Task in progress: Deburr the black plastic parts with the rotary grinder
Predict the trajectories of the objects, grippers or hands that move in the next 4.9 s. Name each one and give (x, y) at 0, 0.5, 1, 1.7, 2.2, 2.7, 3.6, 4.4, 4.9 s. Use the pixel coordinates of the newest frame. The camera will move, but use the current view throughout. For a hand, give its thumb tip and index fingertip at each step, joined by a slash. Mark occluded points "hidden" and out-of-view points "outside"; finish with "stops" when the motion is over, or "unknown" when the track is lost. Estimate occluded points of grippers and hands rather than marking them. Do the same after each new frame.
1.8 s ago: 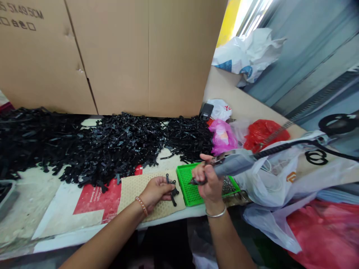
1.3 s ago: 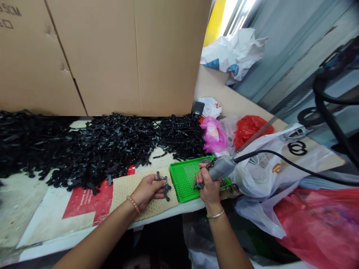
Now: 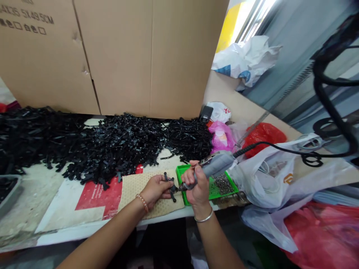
grey corded rotary tool: (213, 165) (207, 165) (207, 167) (206, 168) (206, 168) (207, 168) (202, 169) (229, 174) (225, 171)
right hand: (197, 165)/(191, 164) (190, 166)/(187, 165) (190, 167)/(187, 165) (189, 168)/(186, 167) (188, 169)/(186, 167) (188, 169)/(186, 167) (182, 174)/(181, 174) (211, 172)/(210, 170) (208, 169)/(207, 168)

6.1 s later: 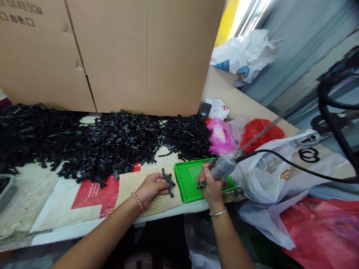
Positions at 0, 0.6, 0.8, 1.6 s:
grey corded rotary tool: (221, 167) (202, 157) stops
right hand: (204, 168)/(204, 167) (186, 157)/(183, 156) stops

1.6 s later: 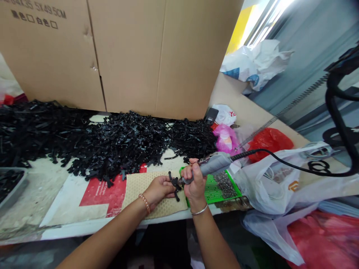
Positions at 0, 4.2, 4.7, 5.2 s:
grey corded rotary tool: (211, 164) hidden hidden (218, 158)
left hand: (179, 190)/(178, 183) outside/(0, 223) (17, 220)/(13, 211) (70, 154)/(69, 151)

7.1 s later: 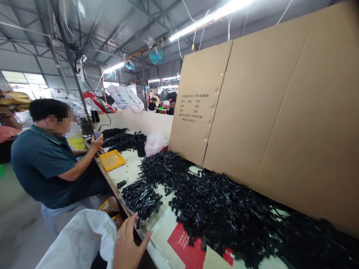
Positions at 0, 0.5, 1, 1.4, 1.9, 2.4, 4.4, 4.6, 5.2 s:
left hand: (147, 230)/(137, 215) (141, 223)/(142, 214) (135, 219)/(138, 209) (137, 207)/(141, 198) (139, 203)/(142, 195) (146, 205)/(151, 200) unknown

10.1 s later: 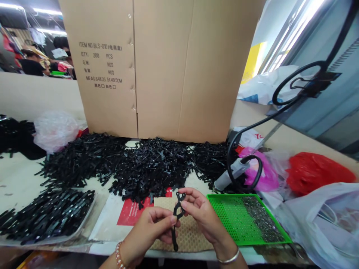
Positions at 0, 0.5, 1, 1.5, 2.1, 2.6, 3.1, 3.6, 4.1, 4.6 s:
black plastic link arm: (174, 236) (176, 232) (176, 230) (176, 229) (181, 227) (199, 220) (197, 219) (192, 222) (193, 237) (193, 238)
flat black plastic strip: (178, 216) (179, 214) (178, 213) (176, 212) (175, 206) (193, 202) (189, 202) (186, 202) (190, 210) (191, 211)
black plastic link with eyelet: (180, 199) (182, 200) (182, 200) (180, 200) (179, 208) (201, 211) (198, 207) (198, 206) (199, 208) (201, 210)
left hand: (180, 218)/(178, 224) (184, 218)/(182, 224) (183, 216)/(180, 221) (181, 215)/(181, 218) (180, 215)/(178, 215) (201, 206)/(195, 208) (201, 211)/(195, 209) (196, 208)/(192, 204) (200, 218)/(195, 216) (201, 219)/(197, 218)
right hand: (181, 202)/(178, 191) (182, 207)/(181, 193) (182, 205)/(180, 193) (179, 204)/(178, 194) (181, 219)/(181, 217) (222, 197)/(221, 194) (200, 214)/(196, 209) (201, 211)/(199, 205) (205, 211)/(199, 207) (207, 211)/(201, 209)

